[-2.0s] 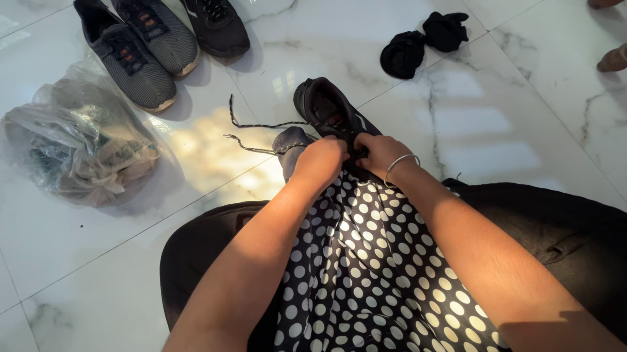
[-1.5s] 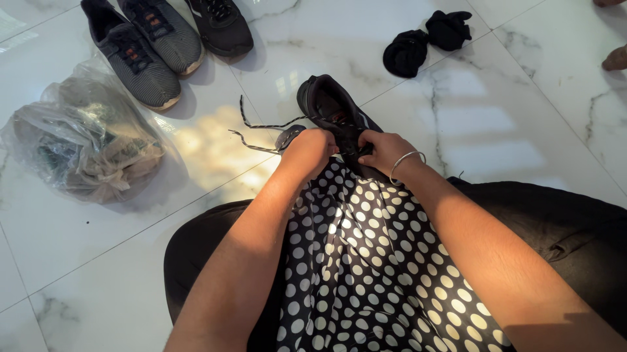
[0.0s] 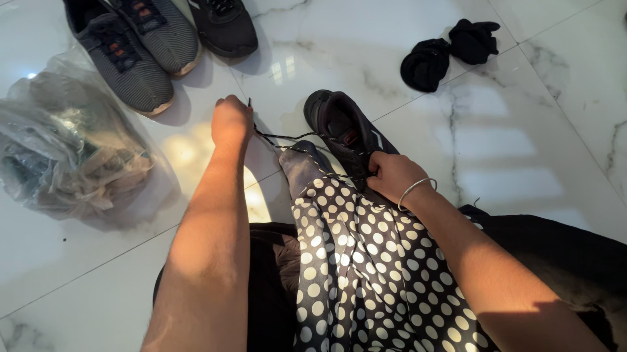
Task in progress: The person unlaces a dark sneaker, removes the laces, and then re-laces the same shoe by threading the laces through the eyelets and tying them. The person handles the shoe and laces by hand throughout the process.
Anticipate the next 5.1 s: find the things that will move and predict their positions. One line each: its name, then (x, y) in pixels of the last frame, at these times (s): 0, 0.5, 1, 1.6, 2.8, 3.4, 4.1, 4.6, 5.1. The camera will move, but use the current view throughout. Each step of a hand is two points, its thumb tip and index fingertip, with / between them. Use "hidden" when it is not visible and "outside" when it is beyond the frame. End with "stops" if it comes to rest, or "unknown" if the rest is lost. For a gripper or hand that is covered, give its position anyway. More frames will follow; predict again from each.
black lace-up sneaker: (349, 139) (349, 138) (354, 144) (362, 143) (364, 142) (369, 146) (377, 150) (348, 138) (356, 144)
black speckled shoelace: (292, 143) (295, 143) (261, 124) (262, 132) (262, 129) (263, 127) (250, 135) (252, 147) (265, 148)
left hand: (250, 108)/(240, 109) (247, 106)/(239, 103) (158, 88)/(166, 81) (160, 112)/(167, 109) (138, 107)/(148, 105) (151, 104)/(163, 100) (169, 99)/(180, 102) (114, 107)/(127, 105) (113, 112)/(126, 109)
right hand: (372, 180)/(374, 171) (372, 179)/(373, 171) (369, 185)/(379, 162) (396, 177)/(399, 151) (402, 175)/(412, 146) (373, 166)/(377, 163) (297, 156)/(301, 149) (325, 163)/(334, 150) (371, 177)/(383, 155)

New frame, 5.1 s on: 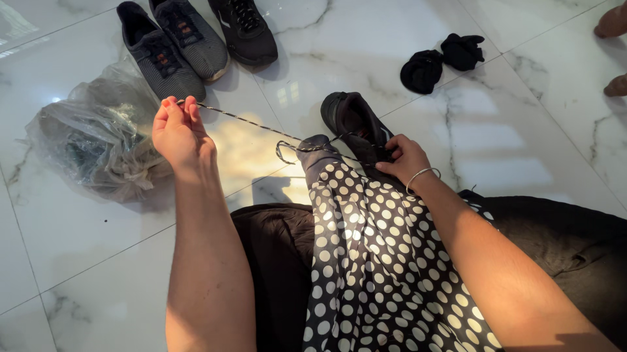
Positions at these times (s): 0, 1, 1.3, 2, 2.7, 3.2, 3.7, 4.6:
black lace-up sneaker: (364, 137) (364, 139) (362, 138) (371, 138) (393, 136) stops
black speckled shoelace: (286, 139) (296, 150) (316, 148) (320, 141) (282, 122) (289, 112) (286, 112) (279, 116)
left hand: (164, 103)/(173, 101) (238, 112)/(241, 114) (276, 161)/(270, 164) (277, 145)/(275, 143) (282, 118)/(283, 111) (238, 86)/(236, 75) (249, 84)/(247, 65) (253, 90)/(249, 66)
right hand: (378, 167)/(388, 148) (380, 158)/(385, 153) (384, 158)/(390, 155) (402, 140)/(404, 134) (277, 103)/(275, 119) (271, 74)/(274, 79) (266, 88)/(266, 88) (269, 95)/(272, 98)

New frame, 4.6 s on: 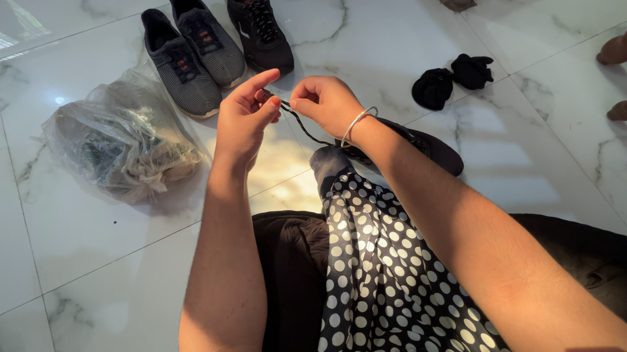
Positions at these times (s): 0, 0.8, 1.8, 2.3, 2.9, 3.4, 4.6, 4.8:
black lace-up sneaker: (413, 147) (388, 145) (400, 149) stops
black speckled shoelace: (302, 125) (322, 114) (388, 82) (373, 95) (349, 105) (345, 112) (344, 122) (406, 98)
left hand: (280, 98)/(277, 76) (248, 82)/(250, 82) outside (253, 31)/(256, 35) (236, 71)/(240, 73) (235, 87)/(238, 89) (242, 102)/(235, 98) (280, 107)/(263, 95)
right hand: (293, 104)/(295, 107) (434, 152)/(432, 152) (413, 172)/(424, 160) (415, 171)/(424, 161) (414, 170)/(422, 161) (414, 171)/(423, 162) (442, 172)/(444, 148) (435, 173)/(447, 165)

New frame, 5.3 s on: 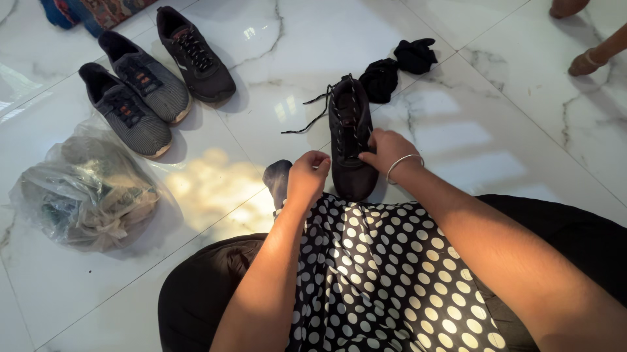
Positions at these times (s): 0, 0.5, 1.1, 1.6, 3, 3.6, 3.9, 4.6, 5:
black lace-up sneaker: (351, 137) (345, 137) (333, 159) (335, 165) (341, 169) stops
black speckled shoelace: (321, 110) (321, 110) (321, 110) (326, 122) (401, 143) (394, 139) (395, 138) (363, 150) (410, 137)
left hand: (326, 160)/(325, 158) (339, 158)/(341, 146) (333, 168)/(327, 162) (331, 178)/(321, 178) (330, 158)/(332, 153) (320, 144)/(322, 146) (323, 152)/(325, 143) (331, 161)/(330, 157) (331, 160)/(328, 153)
right hand: (363, 158)/(376, 148) (368, 164)/(358, 138) (347, 166)/(353, 157) (358, 135)/(361, 136) (346, 209)/(363, 217) (339, 237)/(352, 233) (335, 233)/(348, 226) (370, 149)/(377, 149) (355, 156)/(358, 153)

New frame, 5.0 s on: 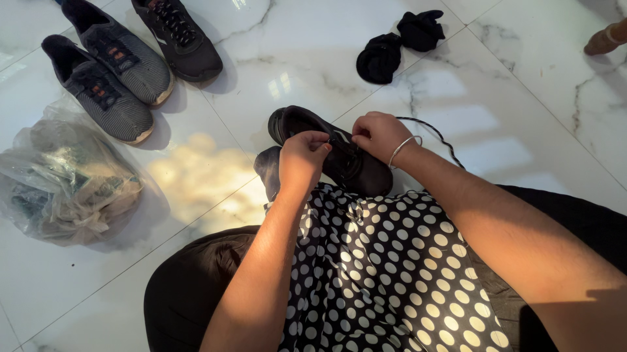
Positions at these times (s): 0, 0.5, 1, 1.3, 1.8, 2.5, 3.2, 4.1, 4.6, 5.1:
black lace-up sneaker: (337, 154) (335, 149) (331, 146) (332, 145) (333, 144) (327, 141) (336, 148) (337, 151) stops
black speckled shoelace: (416, 121) (407, 119) (410, 120) (411, 121) (408, 122) (403, 120) (413, 123) (408, 121) (378, 119) (403, 120)
left hand: (329, 144)/(325, 136) (333, 151)/(332, 144) (355, 158)/(351, 159) (348, 158)/(344, 162) (343, 152)/(342, 154) (346, 153)/(343, 159) (348, 146)/(347, 155) (336, 136)/(326, 135) (327, 155)/(336, 148) (329, 156)/(338, 147)
right hand: (354, 140)/(358, 136) (349, 149)/(353, 145) (352, 149)/(355, 145) (351, 150)/(352, 146) (353, 149)/(353, 147) (354, 149)/(352, 147) (360, 139)/(360, 140) (354, 147)/(354, 143) (405, 88)/(409, 89) (354, 146)/(352, 142)

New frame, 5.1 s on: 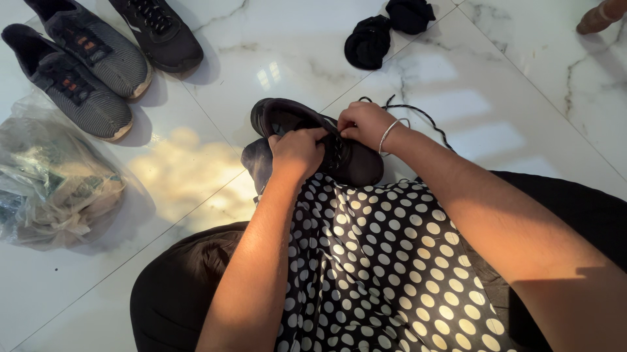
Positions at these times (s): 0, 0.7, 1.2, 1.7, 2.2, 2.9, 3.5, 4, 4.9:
black speckled shoelace: (394, 106) (399, 105) (407, 108) (390, 107) stops
left hand: (318, 146)/(327, 137) (318, 157)/(329, 133) (308, 137)/(306, 122) (318, 135)/(307, 133) (319, 134)/(311, 132) (317, 138)/(310, 119) (307, 162)/(307, 122) (320, 157)/(312, 134) (298, 172)/(305, 135)
right hand: (344, 134)/(342, 130) (346, 120)/(347, 116) (348, 116)/(355, 108) (340, 145)/(358, 150) (339, 143)/(353, 147) (341, 141)/(354, 145) (342, 141)/(348, 138) (329, 130)/(324, 106) (321, 131)/(319, 124)

